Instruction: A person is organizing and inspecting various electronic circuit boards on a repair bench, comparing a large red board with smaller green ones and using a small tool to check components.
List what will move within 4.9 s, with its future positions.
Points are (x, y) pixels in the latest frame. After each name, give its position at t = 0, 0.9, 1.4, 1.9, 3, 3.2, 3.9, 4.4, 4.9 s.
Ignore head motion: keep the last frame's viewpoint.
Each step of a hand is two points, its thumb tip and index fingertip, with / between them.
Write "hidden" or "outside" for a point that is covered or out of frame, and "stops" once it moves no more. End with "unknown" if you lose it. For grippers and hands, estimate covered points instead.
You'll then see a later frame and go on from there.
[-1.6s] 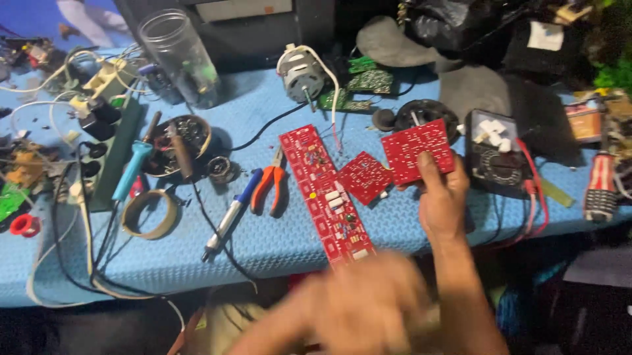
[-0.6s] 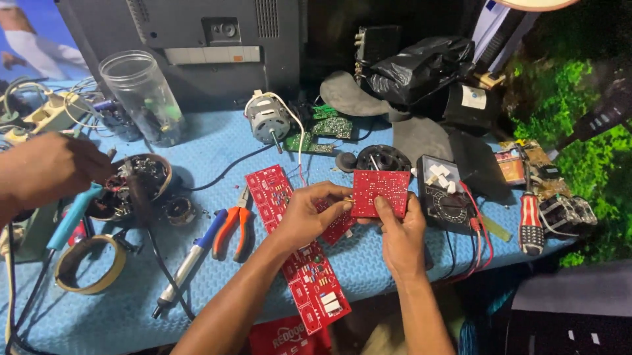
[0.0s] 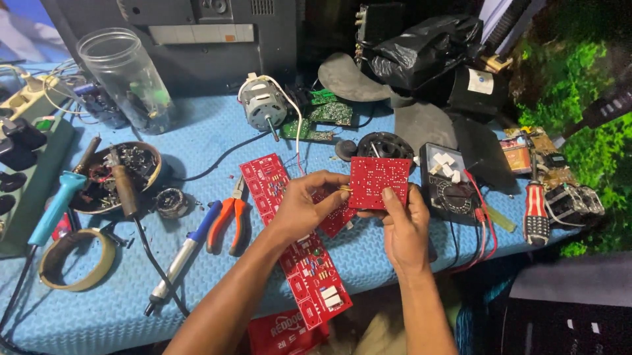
small square circuit board, red back and black front: (379, 183) (369, 197) (364, 200) (366, 198) stops
left hand: (348, 197)/(351, 183) (341, 190)/(344, 184) (335, 185)/(338, 180) (338, 196)/(340, 172) stops
right hand: (389, 186)/(386, 181) (367, 202)/(372, 191) (366, 208)/(366, 203) (362, 207)/(367, 198) (378, 202)/(366, 197) (381, 201)/(368, 196) (378, 200)/(367, 198) (381, 203)/(368, 196) (383, 208)/(372, 185)

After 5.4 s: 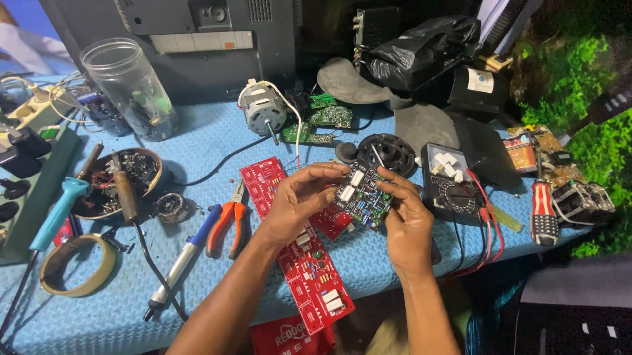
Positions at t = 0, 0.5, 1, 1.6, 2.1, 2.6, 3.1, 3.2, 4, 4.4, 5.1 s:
small square circuit board, red back and black front: (364, 196) (364, 196) (363, 196) (363, 195) (365, 195) (357, 191) (325, 156) (315, 149) (311, 145) (319, 150) (325, 154)
small square circuit board, red back and black front: (333, 220) (333, 220) (333, 220) (333, 220) (333, 220) (333, 220) (333, 220) (333, 220) (362, 185) stops
left hand: (336, 196)/(340, 175) (335, 195)/(338, 173) (334, 193)/(337, 173) (334, 193)/(337, 173) (335, 193)/(337, 173) (336, 192)/(337, 172) (300, 165)/(293, 151) (290, 161)/(281, 148) (285, 160)/(274, 148) (290, 163)/(279, 151) (295, 167)/(283, 155)
right hand: (386, 209)/(374, 184) (384, 211)/(376, 183) (384, 210)/(376, 186) (382, 210)/(376, 186) (385, 210)/(375, 185) (362, 215)/(371, 173) (345, 217)/(365, 186) (331, 235)/(340, 205) (392, 191)/(387, 186) (397, 191)/(391, 186) (397, 191)/(392, 186)

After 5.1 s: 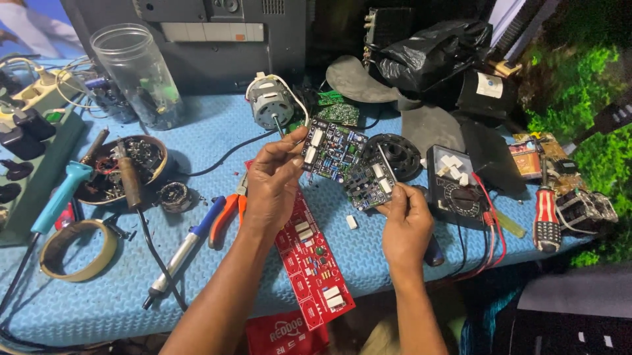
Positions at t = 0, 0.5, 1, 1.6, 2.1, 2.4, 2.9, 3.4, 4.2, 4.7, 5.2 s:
small square circuit board, red back and black front: (333, 151) (339, 157) (343, 162) (352, 170) (357, 178) (357, 178) (357, 179) (356, 184) (366, 190) stops
small square circuit board, red back and black front: (370, 184) (371, 188) (371, 189) (378, 199) (378, 199) (378, 199) (378, 199) hidden hidden hidden hidden
left hand: (301, 162)/(290, 149) (306, 165)/(297, 153) (311, 168)/(302, 156) (321, 173)/(314, 162) (328, 179)/(322, 166) (330, 180)/(325, 167) (331, 179)/(326, 170) (328, 175)/(329, 165) (333, 182)/(335, 168) (334, 183)/(332, 153) (335, 185)/(339, 175)
right hand: (402, 191)/(397, 186) (397, 190)/(393, 186) (385, 192)/(393, 176) (346, 207)/(387, 163) (348, 204)/(375, 172) (349, 203)/(375, 172) (349, 207)/(372, 176) (366, 214)/(365, 184) (400, 198)/(359, 204) (402, 198)/(365, 206) (404, 199)/(366, 210)

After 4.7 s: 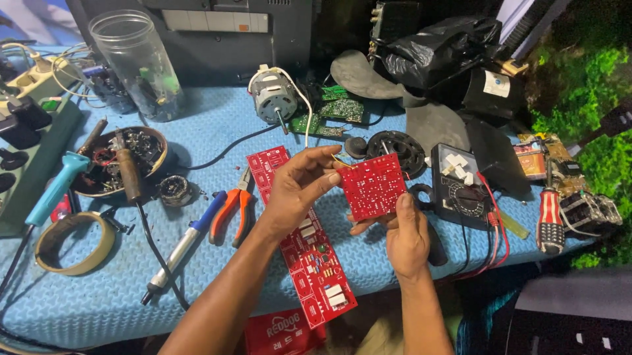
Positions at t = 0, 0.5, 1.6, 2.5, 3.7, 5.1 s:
left hand: (341, 178)/(339, 147) (341, 179)/(345, 169) stops

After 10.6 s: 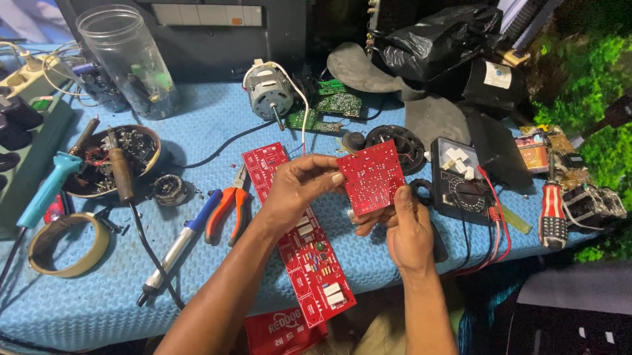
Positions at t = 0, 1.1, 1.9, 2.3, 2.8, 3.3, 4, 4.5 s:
left hand: (345, 178)/(344, 163) (343, 178)/(342, 162) (343, 176)/(341, 165) (338, 178)/(337, 154) (335, 172)/(342, 148) (336, 176)/(336, 148) stops
right hand: (406, 188)/(369, 207) (406, 187)/(366, 208) (392, 188)/(377, 172) (377, 202)/(380, 171) (376, 201)/(388, 167) (369, 204)/(385, 169) stops

